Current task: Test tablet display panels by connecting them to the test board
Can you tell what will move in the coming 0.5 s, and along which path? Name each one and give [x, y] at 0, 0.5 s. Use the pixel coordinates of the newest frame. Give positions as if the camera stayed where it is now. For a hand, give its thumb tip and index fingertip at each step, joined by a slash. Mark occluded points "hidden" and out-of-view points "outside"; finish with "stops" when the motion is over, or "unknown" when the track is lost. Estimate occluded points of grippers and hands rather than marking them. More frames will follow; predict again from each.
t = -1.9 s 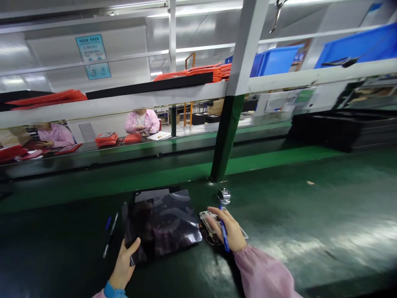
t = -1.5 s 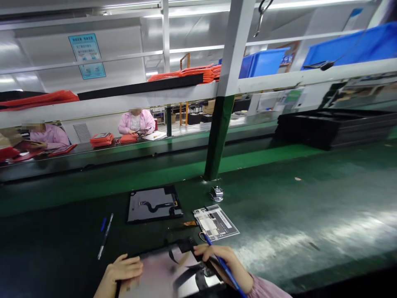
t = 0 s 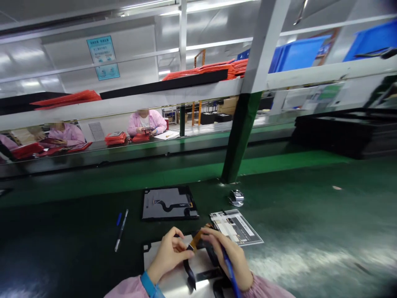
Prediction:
tablet display panel: [183, 269] [174, 265]
blue pen: [231, 272] [206, 256]
right hand: [211, 239]/[201, 233] [200, 250]/[194, 253]

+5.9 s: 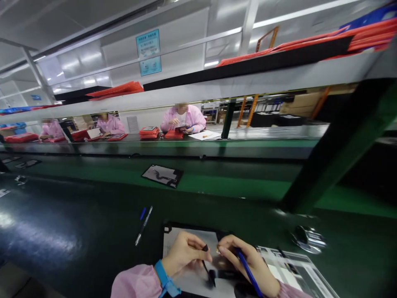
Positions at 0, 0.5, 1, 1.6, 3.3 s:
tablet display panel: [198, 263] [205, 265] [204, 263] [203, 264] [201, 247]
blue pen: [248, 272] [253, 272] [250, 275] [250, 278] [260, 260]
orange flex cable: [219, 250] [222, 252] [221, 257] hidden [219, 241]
left hand: [215, 260]/[207, 253] [212, 251]/[208, 247] [219, 259]/[218, 262] [218, 263]/[218, 267] [187, 238]/[187, 225]
right hand: [219, 245]/[219, 250] [221, 246]/[220, 246] [218, 251]/[221, 251] [216, 259]/[220, 256] [245, 242]/[237, 237]

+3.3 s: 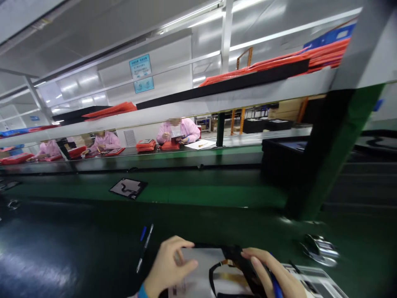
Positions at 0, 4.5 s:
blue pen: [276, 286] [340, 248]
blue pen cap: [143, 233] [155, 234]
left hand: [193, 262]/[192, 247] [159, 231]/[162, 228]
right hand: [256, 263]/[247, 257] [298, 235]/[321, 231]

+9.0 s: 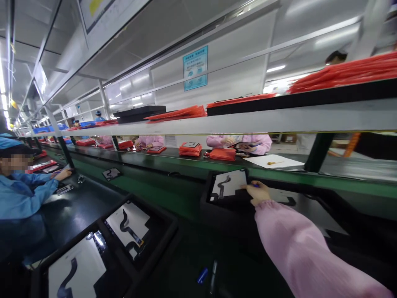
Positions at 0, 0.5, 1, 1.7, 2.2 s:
tablet display panel: hidden hidden outside outside [284, 285]

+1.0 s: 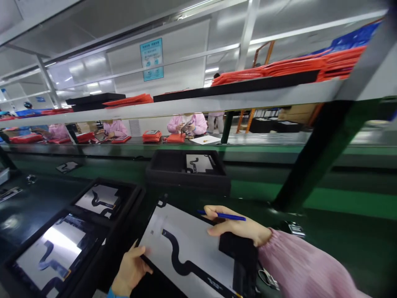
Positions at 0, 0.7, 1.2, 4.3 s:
tablet display panel: [195, 252] [196, 205] [200, 201] [206, 203]
blue pen: [225, 216] [243, 205] hidden hidden
right hand: [210, 235]/[220, 217] [228, 197]/[238, 204] unknown

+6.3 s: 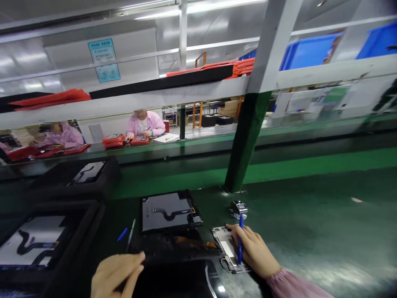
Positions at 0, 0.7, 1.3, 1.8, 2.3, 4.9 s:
tablet display panel: hidden [171, 256] [173, 245] [173, 246] [170, 242] [165, 232]
blue pen: [240, 239] [230, 250] [215, 242] [217, 242] [204, 216] [176, 211]
right hand: [235, 235]/[227, 231] [213, 240]/[217, 230] [196, 243]/[209, 216] [196, 242]/[210, 216] [190, 217]/[195, 195] [152, 221]/[170, 221]

